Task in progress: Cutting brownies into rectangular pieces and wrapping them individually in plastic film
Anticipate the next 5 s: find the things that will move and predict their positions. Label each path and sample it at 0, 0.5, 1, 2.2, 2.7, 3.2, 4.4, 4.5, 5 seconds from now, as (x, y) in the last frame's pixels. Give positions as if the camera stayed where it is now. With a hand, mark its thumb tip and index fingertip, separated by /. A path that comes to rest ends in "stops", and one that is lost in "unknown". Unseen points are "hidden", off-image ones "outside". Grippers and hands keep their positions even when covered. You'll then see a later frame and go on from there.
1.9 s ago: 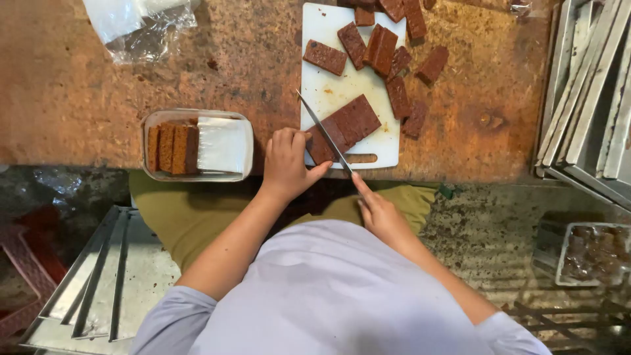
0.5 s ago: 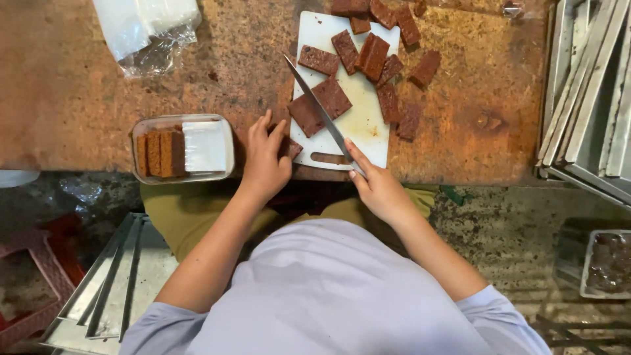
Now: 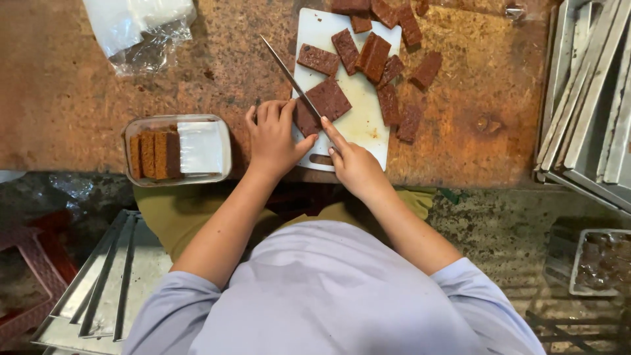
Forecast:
white-handled knife: (310, 106) (351, 165) (337, 105) (383, 156) (339, 127) (329, 124) (315, 113) (327, 138) (322, 127)
brownie slab, trimmed to a slice: (322, 106) (329, 101) (331, 101) (358, 79) stops
ragged brownie slice: hidden (293, 114) (230, 93) stops
rectangular brownie piece: (317, 59) (317, 59) (317, 59) (334, 55) (321, 128) stops
left hand: (311, 139)/(293, 105) (300, 126)/(278, 96) (328, 127)/(312, 91) (318, 62)/(332, 31) (315, 121)/(311, 117) (321, 116)/(310, 114) (313, 119)/(307, 117) stops
right hand: (331, 153)/(321, 119) (375, 214)/(367, 178) (349, 144)/(342, 111) (393, 204)/(397, 176) (353, 181)/(352, 147) (353, 170)/(343, 138) (341, 169)/(333, 138) (351, 188)/(343, 158) (346, 180)/(338, 152)

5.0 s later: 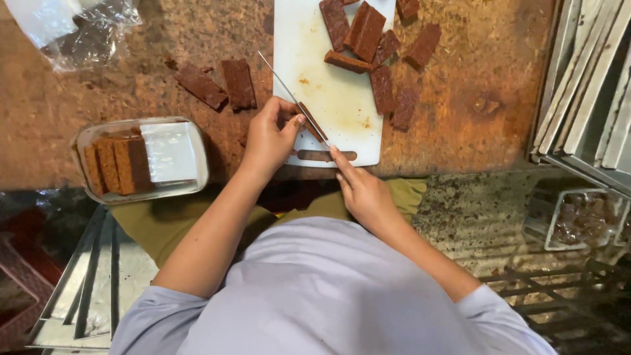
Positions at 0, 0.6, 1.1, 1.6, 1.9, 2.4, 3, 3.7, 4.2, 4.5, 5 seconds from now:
white-handled knife: (312, 122) (317, 131) (405, 108) (478, 102) (475, 100) (475, 100) (469, 94) (331, 121) (315, 128) (334, 157) (318, 131)
rectangular brownie piece: (311, 122) (311, 128) (339, 140) (295, 113) (289, 109) (236, 6) (224, 19) stops
thick brownie piece: hidden hidden hidden outside outside outside (341, 63) (314, 132) stops
left hand: (299, 112)/(293, 108) (300, 122)/(286, 108) (343, 144)/(347, 126) (312, 124)/(284, 86) (295, 118)/(269, 83) (235, 14)/outside (335, 78)/(346, 26) (317, 135)/(307, 112) (308, 126)/(298, 121) stops
right hand: (341, 179)/(331, 149) (345, 182)/(335, 153) (399, 168)/(415, 141) (455, 138)/(482, 122) (454, 136)/(479, 118) (455, 136)/(479, 118) (450, 133)/(475, 113) (350, 179)/(350, 142) (341, 184)/(335, 148) (360, 208)/(350, 174) (341, 188)/(335, 154)

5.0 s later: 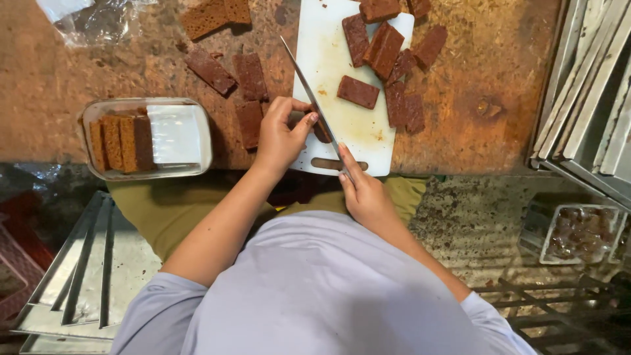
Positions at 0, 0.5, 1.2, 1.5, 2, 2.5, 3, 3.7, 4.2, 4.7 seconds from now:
white-handled knife: (323, 120) (312, 107) (320, 118) (331, 146) (356, 178) (346, 120) (496, 98) (511, 96) (408, 96) (355, 122)
thick brownie piece: (320, 126) (320, 125) (321, 127) (320, 122) (321, 122) (330, 115) (291, 45) (283, 13) stops
small brownie piece: (380, 9) (380, 9) (380, 9) (380, 9) (380, 9) (380, 9) (380, 9) (364, 12) (324, 124) (324, 125)
left hand: (313, 112)/(306, 106) (313, 113)/(306, 108) (315, 113)/(308, 108) (313, 114)/(306, 108) (301, 116)/(296, 106) (312, 128)/(330, 114) (279, 53)/(292, 21) (360, 38)/outside (318, 125)/(312, 104) (317, 117)/(306, 107)
right hand: (343, 178)/(339, 144) (336, 164)/(332, 131) (336, 172)/(334, 138) (344, 193)/(341, 161) (365, 217)/(359, 184) (346, 157)/(343, 123) (450, 136)/(478, 122) (452, 136)/(480, 122) (385, 160)/(396, 128) (355, 175)/(347, 142)

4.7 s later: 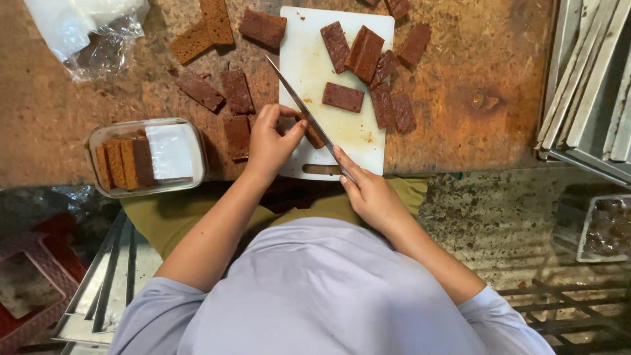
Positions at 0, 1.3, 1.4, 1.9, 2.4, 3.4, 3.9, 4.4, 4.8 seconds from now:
white-handled knife: (315, 126) (303, 125) (306, 131) (465, 101) (477, 93) stops
small brownie piece: (311, 131) (310, 131) (310, 131) (288, 140) stops
thin light-brown brownie half: hidden hidden hidden (318, 125) (318, 125) (317, 120) (287, 161) (271, 153) (275, 156)
long dark brownie slice: (383, 106) (383, 106) (383, 106) (383, 106) (374, 124) (313, 128) (282, 170) (262, 160) (268, 165)
clear plastic wrapper: hidden hidden hidden hidden hidden (180, 169) (262, 158) (263, 150) (271, 164)
left hand: (305, 123)/(294, 115) (304, 128)/(295, 119) (300, 127)/(292, 115) (240, 220)/(228, 225) (203, 282)/(208, 298) (182, 165)/(180, 158) (258, 179)/(262, 146) (283, 194)/(289, 166) (326, 234)/(337, 210)
right hand: (341, 178)/(330, 145) (327, 173)/(318, 142) (329, 178)/(320, 147) (452, 150)/(466, 132) (372, 136)/(382, 124) (321, 135)/(319, 117) (279, 173)/(290, 152) (287, 161)/(300, 160) (289, 150)/(301, 154)

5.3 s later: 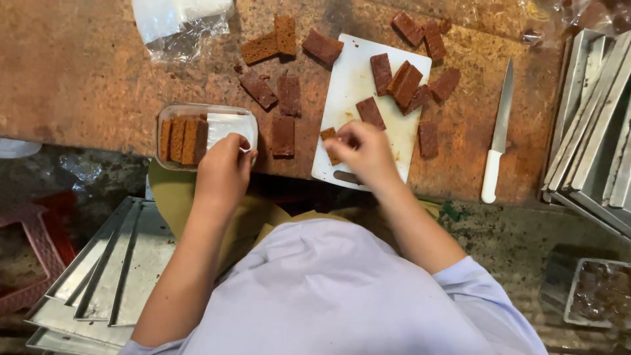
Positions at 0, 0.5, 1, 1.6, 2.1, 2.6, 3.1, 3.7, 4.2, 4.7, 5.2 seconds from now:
brownie slab, trimmed to a slice: (371, 112) (370, 114) (309, 157) (294, 136) hidden hidden hidden hidden hidden hidden hidden
rectangular brownie piece: (285, 35) (285, 35) (285, 35) (285, 35) (285, 35) (285, 35) (285, 35) (261, 52) (360, 101) (345, 104) (352, 124)
small brownie piece: (331, 145) (364, 119) (307, 151) (294, 139) hidden hidden hidden hidden hidden hidden hidden
glossy brownie slice: (381, 74) (381, 74) (381, 74) (381, 74) (379, 72) (301, 27) (267, 40) (258, 43) (367, 124) (342, 111) (346, 133)
clear plastic wrapper: (243, 146) (234, 154) (285, 145) (294, 133) hidden hidden hidden hidden hidden hidden hidden
clear plastic wrapper: hidden hidden hidden hidden (246, 146) (237, 159) (235, 157) (236, 165) (239, 165) (244, 173) (243, 173)
left hand: (253, 153)/(244, 149) (237, 156)/(235, 152) (281, 167)/(289, 130) (314, 175)/(327, 146) (250, 157)/(247, 151) (228, 151)/(231, 159) (221, 148)/(231, 152) (225, 159)/(233, 163) (230, 153)/(235, 159) (238, 161)/(245, 168) (233, 161)/(240, 167)
right hand: (323, 144)/(335, 135) (376, 116)/(384, 103) (308, 167)/(312, 154) (317, 155)/(328, 151) (384, 72)/(377, 60) (304, 28)/(301, 18) (270, 50)/(277, 45) (264, 61)/(267, 44) (375, 131)/(373, 118) (349, 124)/(351, 105) (351, 147)/(355, 120)

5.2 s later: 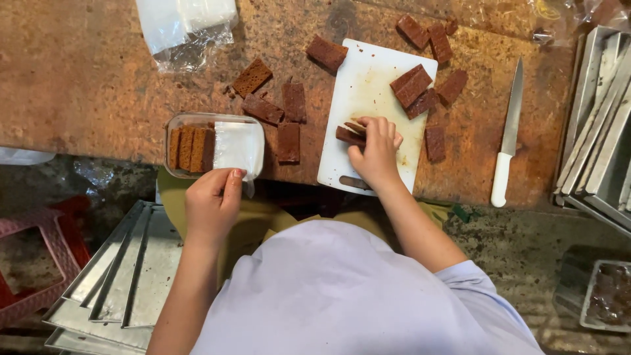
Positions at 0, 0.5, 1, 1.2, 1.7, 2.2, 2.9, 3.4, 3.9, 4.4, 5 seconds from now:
brownie end slice: (289, 142) (289, 142) (289, 142) (289, 142) (289, 142) (285, 143) (251, 85) (356, 135) (359, 145) (351, 139) (330, 155)
rectangular brownie piece: (355, 128) (350, 126) (324, 159) (313, 169) (317, 148) hidden hidden hidden hidden hidden hidden
thin light-brown brownie half: (251, 78) (251, 78) (251, 78) (251, 78) (251, 78) (251, 78) (214, 69) (346, 123) (367, 140) (349, 132) (331, 147)
glossy brownie slice: (350, 137) (348, 129) (323, 163) (312, 173) (314, 153) hidden hidden hidden hidden hidden hidden
clear plastic wrapper: (246, 181) (248, 183) (275, 144) (299, 141) (317, 143) hidden hidden hidden hidden hidden hidden
clear plastic wrapper: hidden hidden hidden hidden hidden (249, 159) (240, 173) (253, 166) (269, 151) (275, 147) (307, 134)
left hand: (237, 170)/(244, 175) (239, 172)/(245, 176) (279, 169)/(284, 145) (301, 175)/(314, 147) (334, 195)/(346, 172) (262, 163)/(249, 163) (241, 176)/(242, 175) (252, 171)/(252, 168) (271, 173)/(274, 156) (276, 176)/(287, 148) (312, 172)/(324, 136)
right hand: (355, 151)/(359, 124) (350, 139)/(349, 123) (332, 174)/(339, 158) (315, 177)/(311, 160) (325, 156)/(339, 141) (284, 139)/(303, 126) (260, 96)/(243, 67) (353, 145)/(351, 115) (359, 159)/(372, 129) (359, 153)/(358, 139) (325, 163)/(331, 153)

